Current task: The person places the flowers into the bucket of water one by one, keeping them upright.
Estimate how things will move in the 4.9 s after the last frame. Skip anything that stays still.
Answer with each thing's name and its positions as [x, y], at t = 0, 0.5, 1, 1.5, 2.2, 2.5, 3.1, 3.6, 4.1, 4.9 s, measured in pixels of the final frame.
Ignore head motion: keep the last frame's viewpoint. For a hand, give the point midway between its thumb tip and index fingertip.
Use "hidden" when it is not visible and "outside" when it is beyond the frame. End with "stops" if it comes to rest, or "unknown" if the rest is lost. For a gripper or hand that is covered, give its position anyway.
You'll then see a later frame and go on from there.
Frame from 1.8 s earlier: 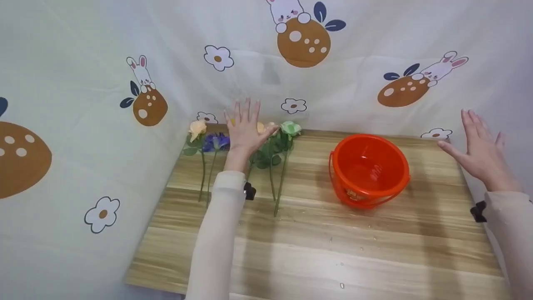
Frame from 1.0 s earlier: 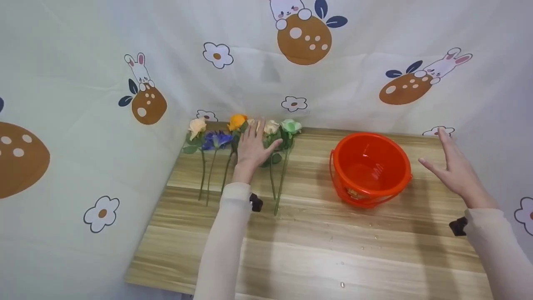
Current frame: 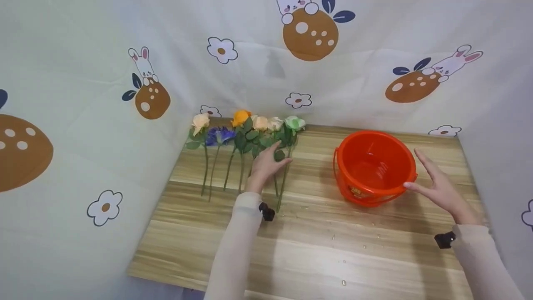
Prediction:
light green rose: [294, 124] [294, 124] [294, 123] [296, 123] [303, 124] [304, 115] [319, 101] [337, 100] [358, 102] [341, 75]
left hand: [282, 152] [284, 159] [286, 159] [290, 153] [293, 153] [293, 150] [295, 142] [300, 137] [312, 129] [340, 120]

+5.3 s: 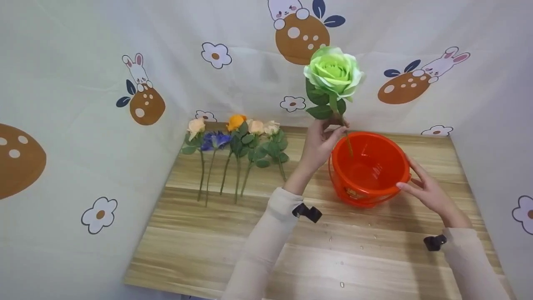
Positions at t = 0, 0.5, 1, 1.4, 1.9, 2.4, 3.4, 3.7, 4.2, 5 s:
light green rose: [332, 75] [339, 78] [356, 86] [379, 95] [397, 96] stops
left hand: [342, 126] [348, 133] [357, 141] [369, 148] [375, 150] [375, 150] [373, 146] [360, 140] [339, 137] [292, 143]

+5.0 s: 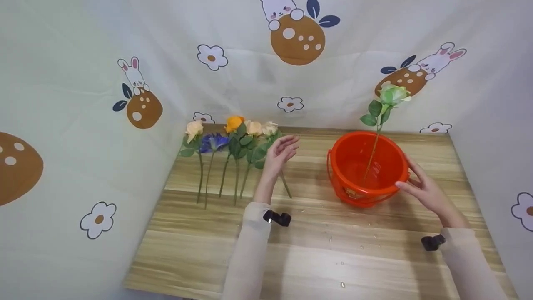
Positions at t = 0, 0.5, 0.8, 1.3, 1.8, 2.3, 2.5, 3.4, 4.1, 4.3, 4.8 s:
cream rose: [270, 129] [270, 129] [270, 129] [270, 129] [270, 129] [269, 128] [269, 128] [277, 117] [293, 126] [310, 150] [323, 161]
left hand: [289, 143] [272, 155] [270, 161] [271, 169] [276, 173] [278, 173] [278, 173] [275, 171] [275, 161] [278, 161] [288, 152]

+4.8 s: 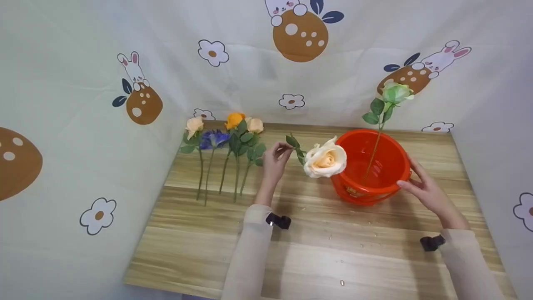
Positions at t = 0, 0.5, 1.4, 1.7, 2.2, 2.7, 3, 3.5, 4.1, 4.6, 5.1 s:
cream rose: [325, 159] [344, 161] [390, 106] [395, 85] [387, 74] [390, 85] [392, 94] [379, 107] stops
left hand: [289, 150] [305, 139] [354, 136] [359, 142] [360, 148] [357, 151] [359, 155] [363, 155] [370, 150] [356, 144] [310, 140]

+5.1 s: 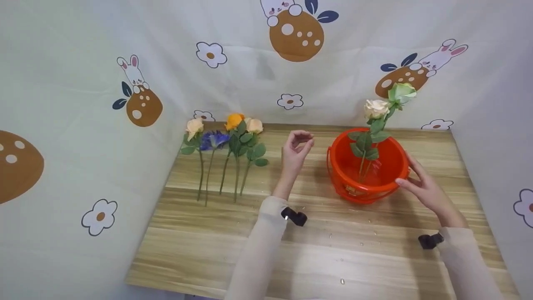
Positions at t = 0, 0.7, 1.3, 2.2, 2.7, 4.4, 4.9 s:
peach rose: [254, 126] [254, 126] [254, 126] [255, 127] [257, 127] [273, 115] [278, 106]
left hand: [308, 140] [255, 151] [240, 166] [245, 173] [246, 171] [262, 167] [266, 164]

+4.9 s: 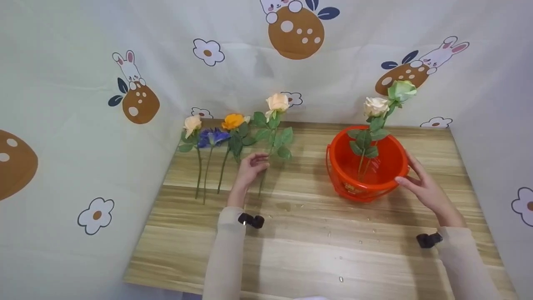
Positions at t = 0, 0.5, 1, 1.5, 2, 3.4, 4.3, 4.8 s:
peach rose: [277, 103] [283, 96] [294, 90] [306, 78] [318, 79] [401, 117] [406, 99] [406, 120]
left hand: [265, 162] [270, 159] [277, 157] [287, 149] [303, 140] [368, 154] [368, 163] [372, 159]

